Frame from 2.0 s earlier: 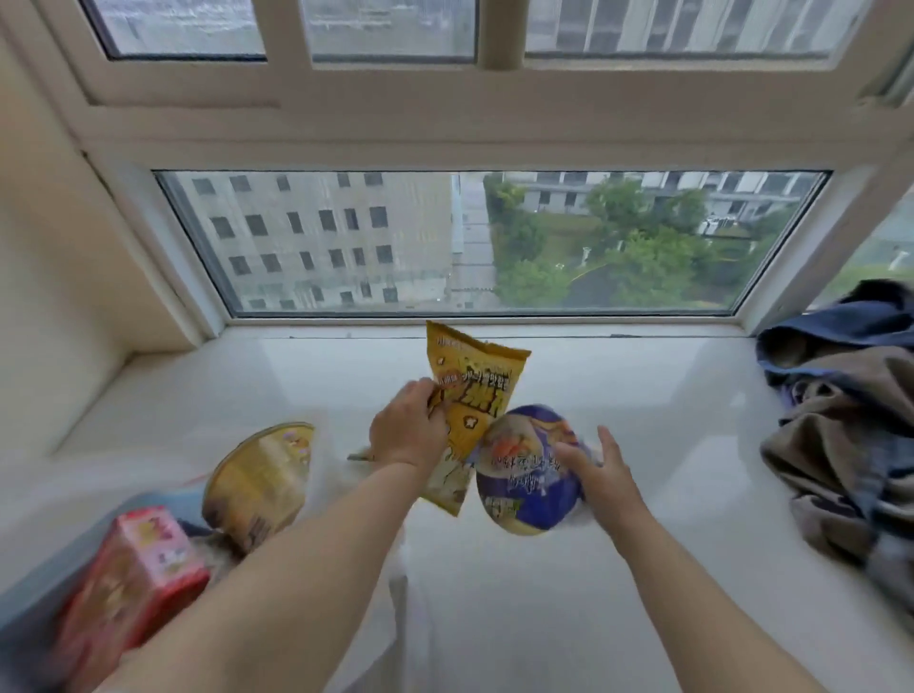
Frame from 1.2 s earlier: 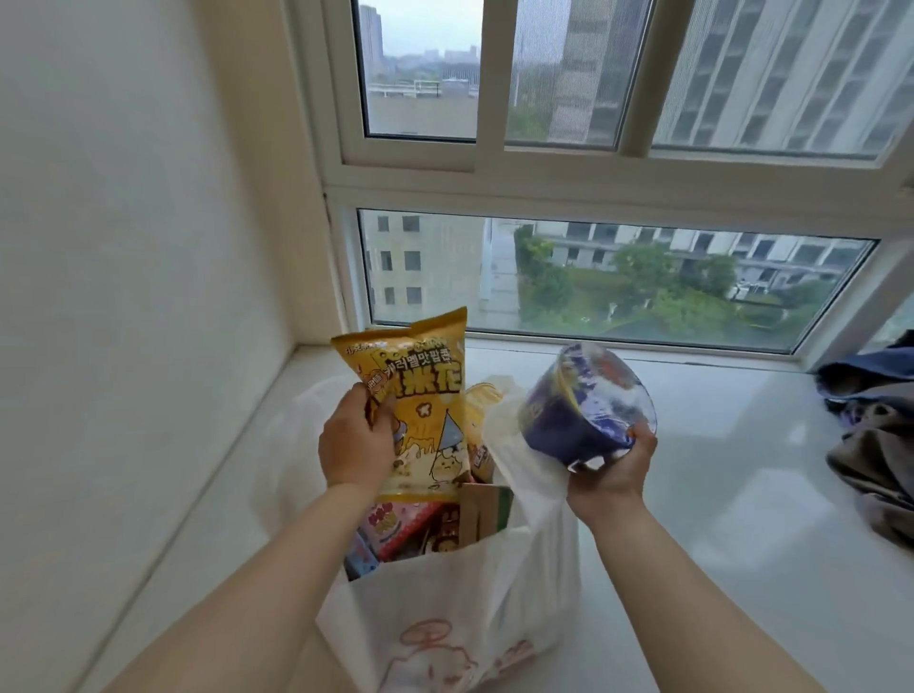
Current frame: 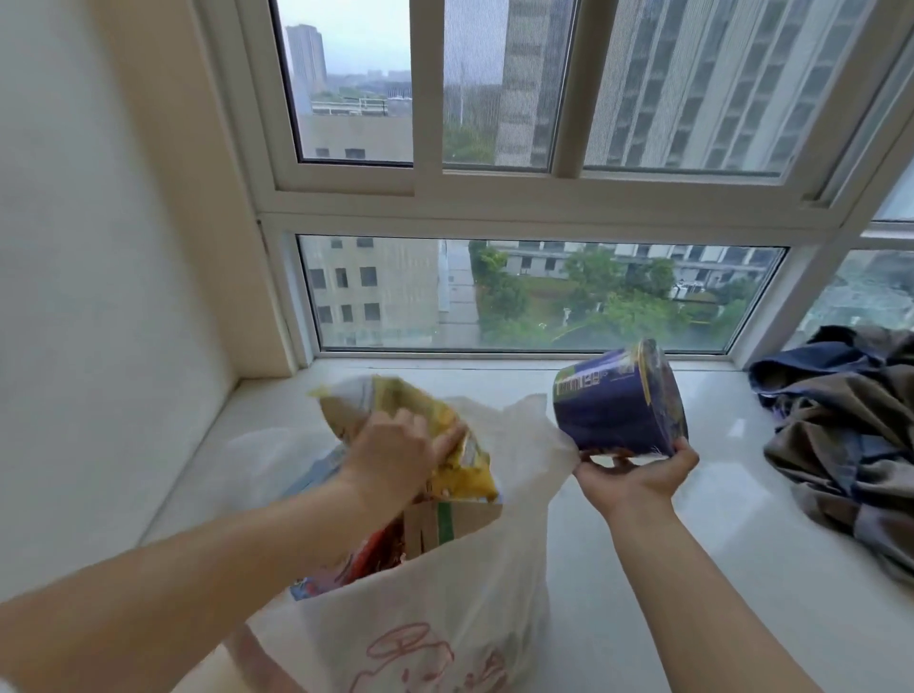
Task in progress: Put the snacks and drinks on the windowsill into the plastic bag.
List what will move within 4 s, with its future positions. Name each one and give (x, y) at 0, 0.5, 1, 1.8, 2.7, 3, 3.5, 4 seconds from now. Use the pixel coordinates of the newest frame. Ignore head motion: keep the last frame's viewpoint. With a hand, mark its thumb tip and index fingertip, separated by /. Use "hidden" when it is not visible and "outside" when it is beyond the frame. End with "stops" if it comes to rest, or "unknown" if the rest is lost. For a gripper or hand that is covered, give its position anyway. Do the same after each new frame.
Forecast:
yellow popcorn snack packet: (421, 433) (463, 470) (463, 437) (439, 485) stops
purple instant noodle cup: (618, 403) (585, 391) (581, 387) (518, 401) (282, 566) (313, 576) (350, 551) (350, 551)
white plastic shopping bag: (414, 586) (414, 586) (414, 586) (414, 586) (435, 562) (439, 572) (424, 563) (420, 560)
left hand: (427, 432)/(478, 398) (463, 461)/(439, 399) (428, 426)/(451, 385) (408, 470)/(414, 459) (230, 480)/(235, 492) (266, 435)/(269, 451) (351, 362)/(346, 371) (313, 344)/(329, 359)
right hand: (666, 425)/(625, 419) (633, 410)/(587, 403) (628, 405)/(583, 400) (574, 397)/(532, 401) (303, 577)/(298, 516) (328, 537)/(326, 491) (495, 441)/(520, 435) (494, 397)/(477, 392)

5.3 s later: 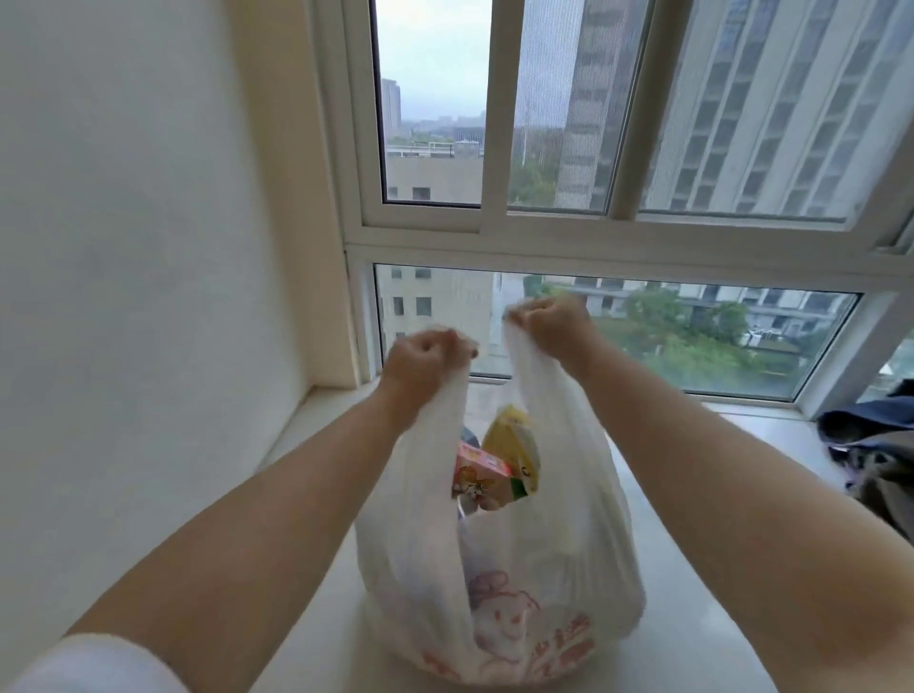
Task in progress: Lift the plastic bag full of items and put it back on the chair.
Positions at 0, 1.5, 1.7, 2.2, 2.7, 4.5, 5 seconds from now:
yellow popcorn snack packet: (524, 454) hidden hidden outside hidden hidden hidden
white plastic shopping bag: (500, 540) (569, 636) (529, 669) outside outside hidden hidden
left hand: (451, 333)/(466, 347) (366, 409)/(403, 423) (313, 438)/(363, 475) outside unknown
right hand: (516, 312)/(520, 320) (563, 358)/(559, 364) (507, 384)/(500, 384) (114, 501)/(124, 515) outside unknown

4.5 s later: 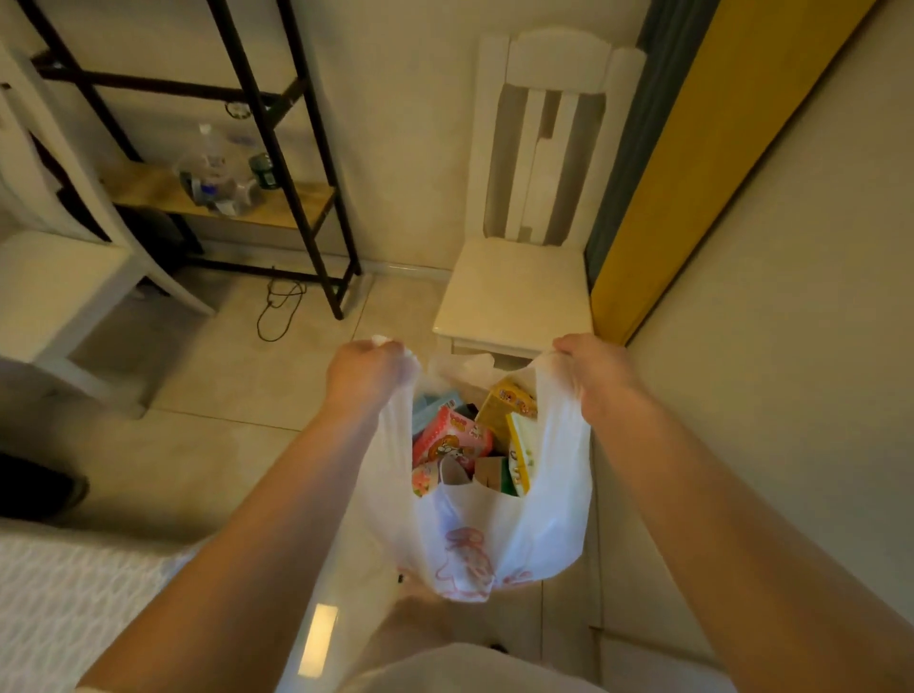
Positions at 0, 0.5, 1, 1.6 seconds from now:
yellow popcorn snack packet: (521, 453) (525, 303) (562, 183) (577, 158)
purple instant noodle cup: (426, 479) (447, 309) (499, 193) (522, 168)
white plastic shopping bag: (478, 493) (483, 325) (530, 202) (545, 172)
left hand: (396, 345)/(392, 354) (439, 214)/(434, 225) (498, 96)/(483, 114) (517, 97)/(516, 112)
right hand: (554, 339)/(565, 351) (566, 225)/(567, 229) (586, 136)/(589, 130) (604, 137)/(606, 135)

